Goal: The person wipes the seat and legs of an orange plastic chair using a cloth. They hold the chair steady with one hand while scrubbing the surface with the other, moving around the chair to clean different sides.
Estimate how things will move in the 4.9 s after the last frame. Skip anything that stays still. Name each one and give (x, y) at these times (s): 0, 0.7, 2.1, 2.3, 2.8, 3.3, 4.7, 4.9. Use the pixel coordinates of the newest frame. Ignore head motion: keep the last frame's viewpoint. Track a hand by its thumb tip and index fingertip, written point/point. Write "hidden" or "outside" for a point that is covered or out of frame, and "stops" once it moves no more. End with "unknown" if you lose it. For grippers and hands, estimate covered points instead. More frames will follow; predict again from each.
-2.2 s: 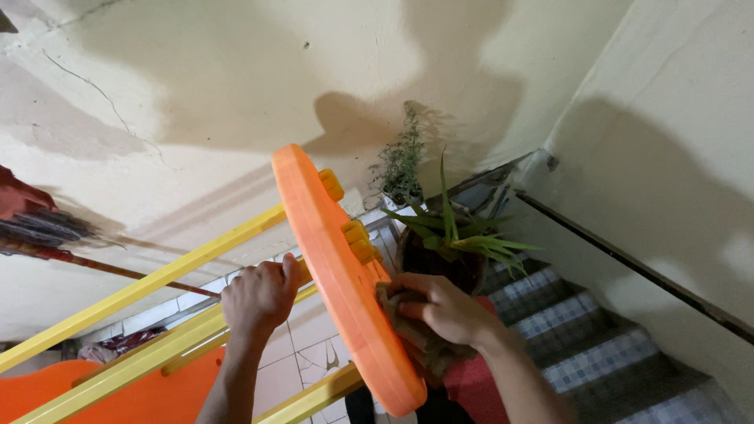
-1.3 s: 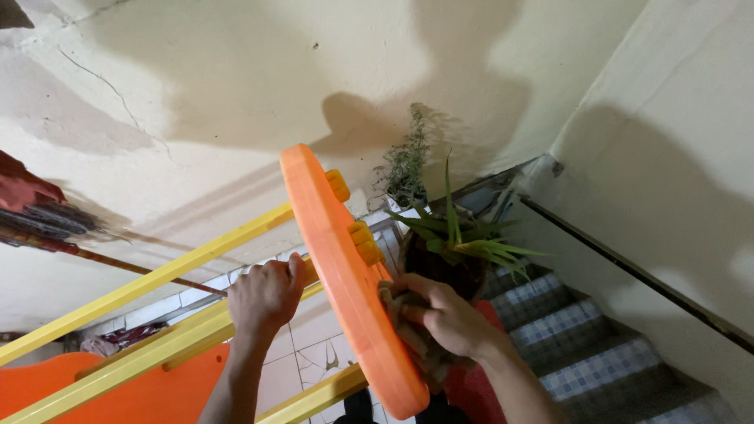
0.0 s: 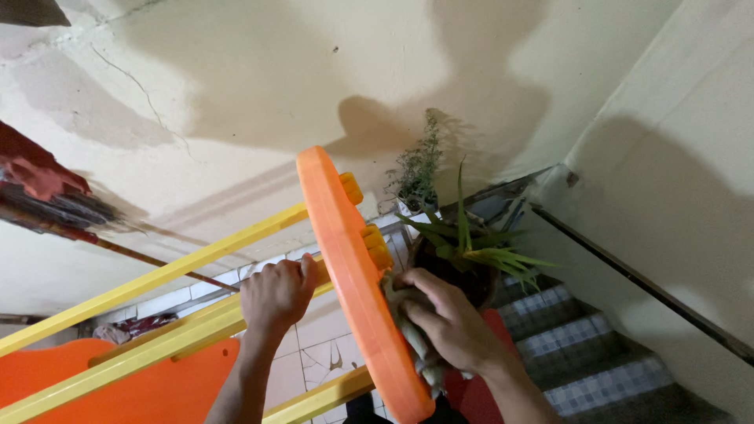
orange plastic chair frame with yellow bars: (295, 298) (282, 302) (235, 310) (229, 313) (228, 314) (231, 312) (223, 319) (221, 320)
grey-green cleaning cloth: (416, 330) (405, 324) (333, 221) (340, 231) (333, 208) (324, 191) (343, 246) (325, 184)
right hand: (409, 305)/(400, 292) (400, 300)/(388, 281) (335, 207)/(335, 193) (345, 224)/(341, 211) (335, 204)/(334, 193) (326, 187)/(329, 177) (345, 242)/(347, 221) (325, 179)/(327, 171)

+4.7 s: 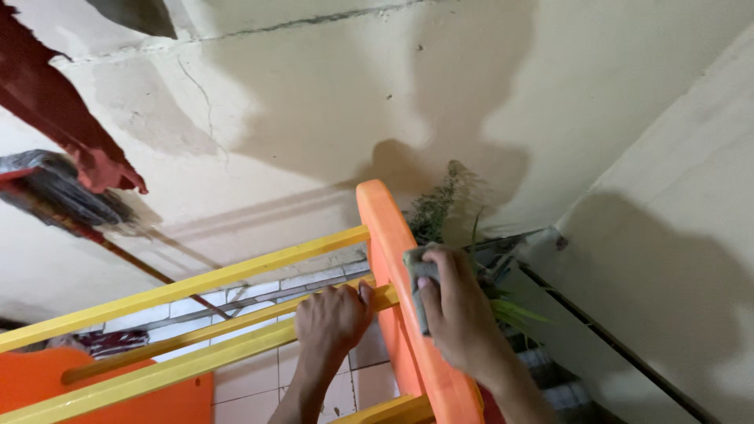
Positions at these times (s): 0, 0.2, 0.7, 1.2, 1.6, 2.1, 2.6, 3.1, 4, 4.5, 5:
orange plastic chair frame with yellow bars: (271, 336) (270, 337) (266, 339) (266, 339) (271, 336) (272, 341) (273, 340) (277, 338) (289, 334) stops
grey-green cleaning cloth: (419, 277) (393, 215) (388, 218) (400, 234) (407, 233) (408, 236) (419, 261) (445, 326) (438, 346) (433, 342) (451, 356)
right hand: (423, 274)/(425, 253) (396, 210)/(395, 203) (388, 208)/(391, 195) (404, 226)/(404, 213) (401, 221)/(403, 225) (409, 229)/(401, 229) (414, 255)/(407, 257) (414, 289)/(403, 289) (415, 309)/(409, 312) (419, 322)/(418, 324) (434, 340)/(423, 328)

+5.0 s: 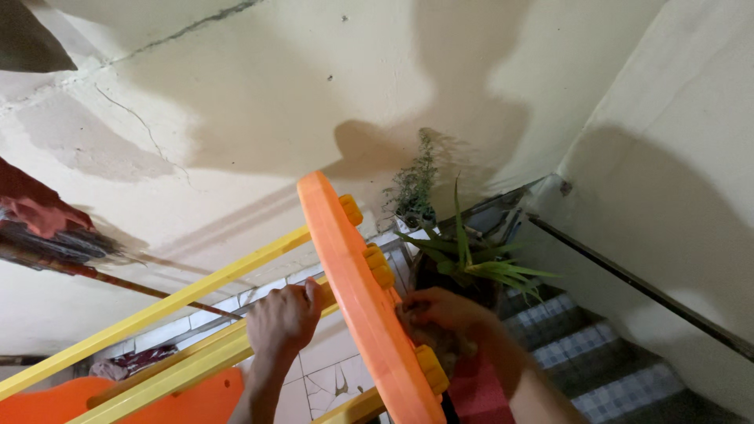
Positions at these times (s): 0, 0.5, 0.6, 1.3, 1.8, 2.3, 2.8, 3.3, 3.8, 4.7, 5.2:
orange plastic chair frame with yellow bars: (253, 339) (255, 336) (255, 335) (253, 337) (256, 337) (253, 337) (256, 335) (261, 334) (260, 333) (251, 338) (222, 352)
grey-green cleaning cloth: (430, 332) (432, 337) (432, 337) (397, 314) (423, 342) (429, 352) (427, 354) (430, 359) (417, 343) (402, 305) (347, 250)
right hand: (410, 320)/(400, 310) (412, 327)/(393, 312) (416, 332)/(396, 316) (404, 321)/(395, 308) (425, 363)/(414, 345) (440, 356)/(431, 337) (423, 341)/(422, 347) (418, 334)/(416, 340) (409, 320)/(409, 318) (400, 295)/(392, 280) (346, 267)/(337, 244)

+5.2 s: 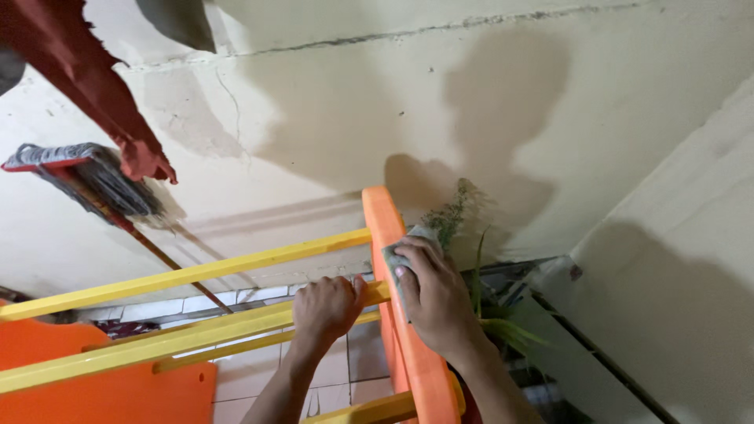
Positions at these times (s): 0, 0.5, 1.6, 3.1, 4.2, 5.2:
orange plastic chair frame with yellow bars: (253, 323) (215, 337) (174, 338) (171, 356) (185, 357) (186, 362)
grey-green cleaning cloth: (409, 257) (411, 263) (389, 189) (419, 253) (368, 302) (386, 247)
left hand: (360, 278)/(344, 304) (364, 281)/(349, 305) (275, 350)/(248, 361) (275, 351)/(266, 352) (295, 348)/(280, 347) (289, 348)/(277, 353)
right hand: (404, 272)/(401, 250) (401, 293)/(401, 264) (371, 222)/(372, 211) (413, 298)/(394, 267) (366, 329)/(359, 287) (387, 286)/(374, 252)

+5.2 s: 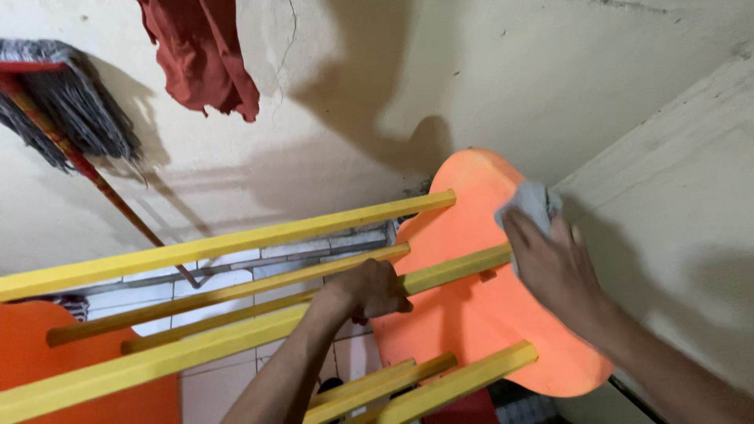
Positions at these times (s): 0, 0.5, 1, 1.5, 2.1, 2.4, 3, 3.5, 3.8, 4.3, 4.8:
orange plastic chair frame with yellow bars: (283, 324) (275, 327) (265, 326) (257, 327) (279, 320) (283, 317) (301, 307) (289, 303) (277, 311) (270, 306) (252, 315)
grey-green cleaning cloth: (530, 212) (530, 262) (465, 286) (480, 286) (462, 358) (488, 350) (455, 364) (435, 371) (512, 342) (512, 343) (466, 363)
left hand: (412, 309)/(387, 314) (413, 309)/(388, 310) (410, 308)/(373, 311) (411, 306)/(378, 305) (412, 302)/(378, 304) (411, 298)/(382, 296) (414, 298)/(404, 262) (285, 402)/outside (276, 400)/outside (271, 391)/(258, 419) (280, 390)/outside
right hand: (526, 250)/(511, 217) (538, 305)/(519, 266) (488, 319)/(489, 312) (500, 319)/(501, 315) (468, 384)/(453, 365) (481, 367)/(475, 339) (450, 391)/(445, 362) (424, 400)/(424, 365) (498, 369)/(495, 332) (487, 364)/(497, 328) (439, 388)/(450, 348)

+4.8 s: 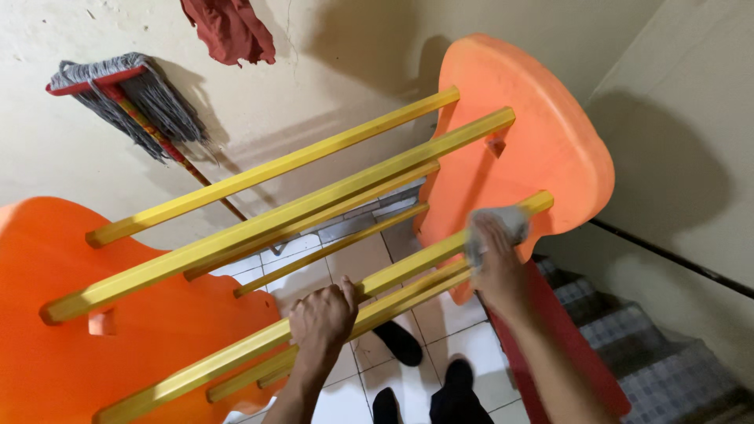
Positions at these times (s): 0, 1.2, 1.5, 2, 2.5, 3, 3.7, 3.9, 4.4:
orange plastic chair frame with yellow bars: (312, 230) (328, 223) (329, 224) (331, 226) (323, 221) (319, 219) (287, 230) (297, 239) (291, 239)
grey-green cleaning cloth: (496, 232) (538, 221) (443, 264) (442, 265) (449, 257) (464, 249) (394, 183) (388, 192) (369, 192)
left hand: (346, 280)/(340, 312) (345, 280)/(341, 315) (347, 281)/(340, 312) (346, 283)/(338, 312) (345, 280)/(340, 307) (347, 278)/(341, 303) (256, 243)/(239, 233) (246, 240)/(231, 269) (245, 238)/(236, 267)
right hand: (477, 260)/(478, 222) (507, 236)/(518, 206) (449, 299)/(427, 266) (444, 291)/(427, 259) (429, 286)/(430, 249) (427, 271)/(444, 240) (343, 217)/(338, 193) (347, 214)/(350, 195) (344, 231)/(338, 207)

